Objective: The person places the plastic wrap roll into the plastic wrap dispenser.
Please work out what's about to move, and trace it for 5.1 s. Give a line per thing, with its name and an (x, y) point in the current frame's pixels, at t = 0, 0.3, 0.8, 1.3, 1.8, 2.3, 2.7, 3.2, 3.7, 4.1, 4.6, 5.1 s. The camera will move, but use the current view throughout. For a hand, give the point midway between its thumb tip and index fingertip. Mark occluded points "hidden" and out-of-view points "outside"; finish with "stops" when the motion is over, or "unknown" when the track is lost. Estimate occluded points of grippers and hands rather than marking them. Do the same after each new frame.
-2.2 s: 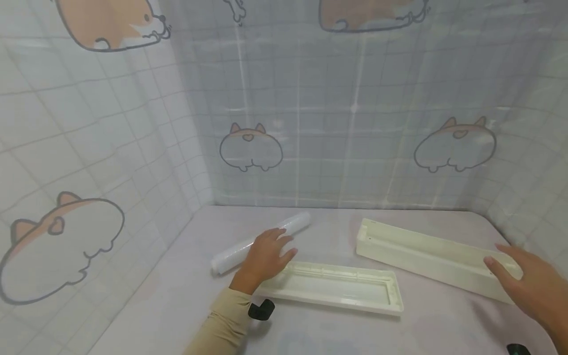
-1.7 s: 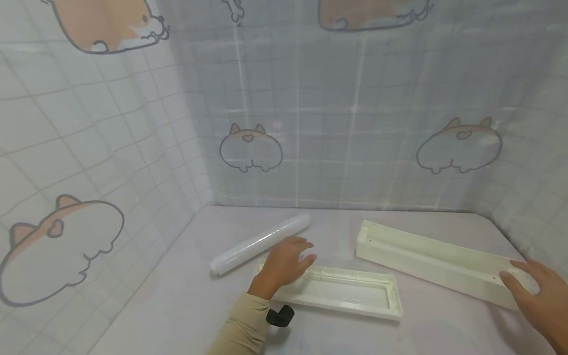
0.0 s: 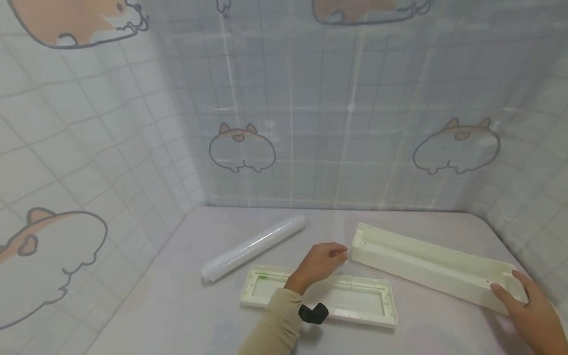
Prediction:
long white dispenser box: (437, 265) (437, 265) (437, 265) (437, 265) (438, 264) (436, 265) (437, 265) (435, 264) (433, 262) (430, 261) (415, 258) (400, 255)
left hand: (342, 254) (344, 252) (348, 240) (354, 234) (353, 236) (354, 230) (353, 232) (351, 234) (350, 232) (346, 233) (335, 235) (320, 238)
right hand: (508, 280) (508, 277) (508, 275) (508, 275) (509, 275) (508, 274) (507, 274) (506, 273) (506, 272) (503, 271) (482, 267) (465, 258)

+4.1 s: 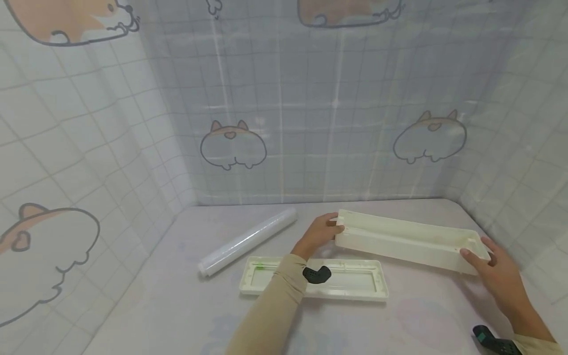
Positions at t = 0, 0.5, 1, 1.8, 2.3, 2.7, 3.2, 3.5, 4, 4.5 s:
long white dispenser box: (411, 242) (398, 240) (385, 238) (368, 238) (358, 238) (354, 239) (350, 240) stops
left hand: (336, 221) (325, 222) (312, 226) (299, 229) (291, 231) (286, 233) (284, 236) (284, 237) (281, 237) (265, 238)
right hand: (473, 245) (455, 243) (440, 235) (421, 236) unknown

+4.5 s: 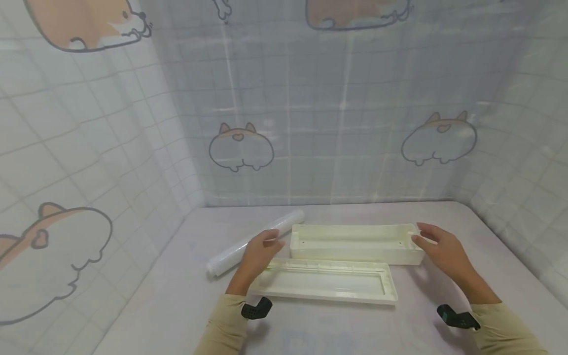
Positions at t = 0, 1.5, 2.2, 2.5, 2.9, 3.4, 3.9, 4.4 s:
left hand: (273, 239) (219, 244) (217, 253) (219, 257) (218, 260) (215, 262) stops
right hand: (411, 232) (353, 224) (328, 211) (321, 210) (312, 211) (298, 214) (292, 213) (292, 212)

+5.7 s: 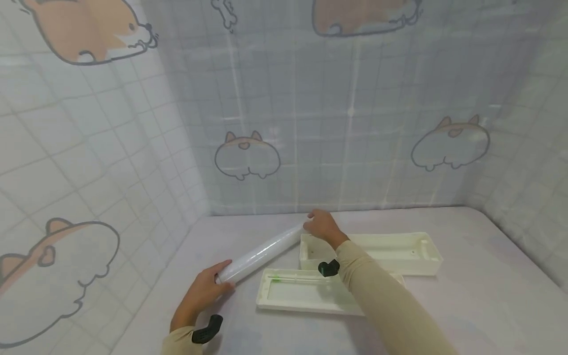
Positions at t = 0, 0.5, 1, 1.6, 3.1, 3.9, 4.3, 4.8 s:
plastic wrap roll: (264, 253) (267, 245) (274, 238) (277, 235) (312, 229) (330, 225) (340, 225) (349, 228)
left hand: (223, 275) (223, 268) (229, 259) (230, 255) (259, 248) (272, 241) (279, 236) (283, 233)
right hand: (300, 222) (307, 213) (317, 207) (322, 203) (364, 209) (382, 214) (396, 217) (409, 220)

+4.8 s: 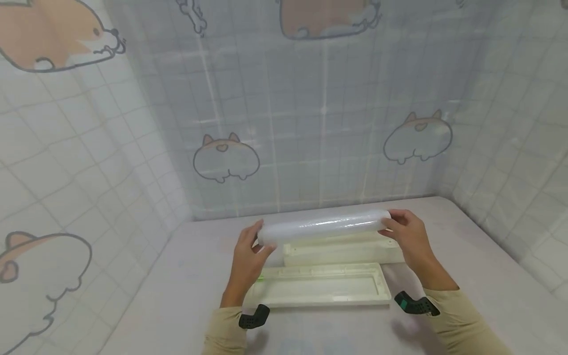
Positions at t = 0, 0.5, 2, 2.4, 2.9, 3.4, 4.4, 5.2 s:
plastic wrap roll: (324, 226) (329, 229) (342, 228) (345, 228) (346, 231) stops
left hand: (260, 234) (266, 239) (282, 235) (286, 235) (288, 241) stops
right hand: (380, 216) (383, 217) (393, 217) (395, 217) (396, 218) (394, 219) stops

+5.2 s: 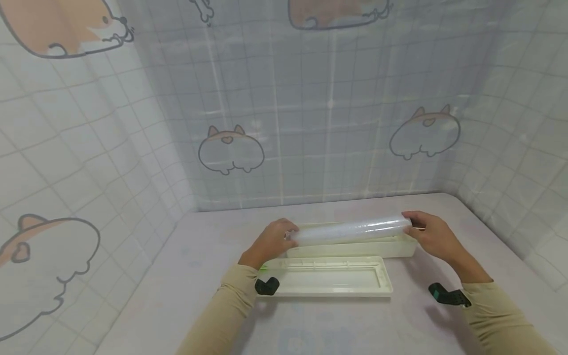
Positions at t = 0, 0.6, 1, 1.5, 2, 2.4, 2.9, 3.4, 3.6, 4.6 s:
left hand: (291, 239) (291, 240) (291, 239) (291, 238) (279, 240) (258, 249) (248, 258) stops
right hand: (399, 222) (399, 224) (397, 228) (399, 229) (403, 228) (399, 237) (381, 255) (375, 265) stops

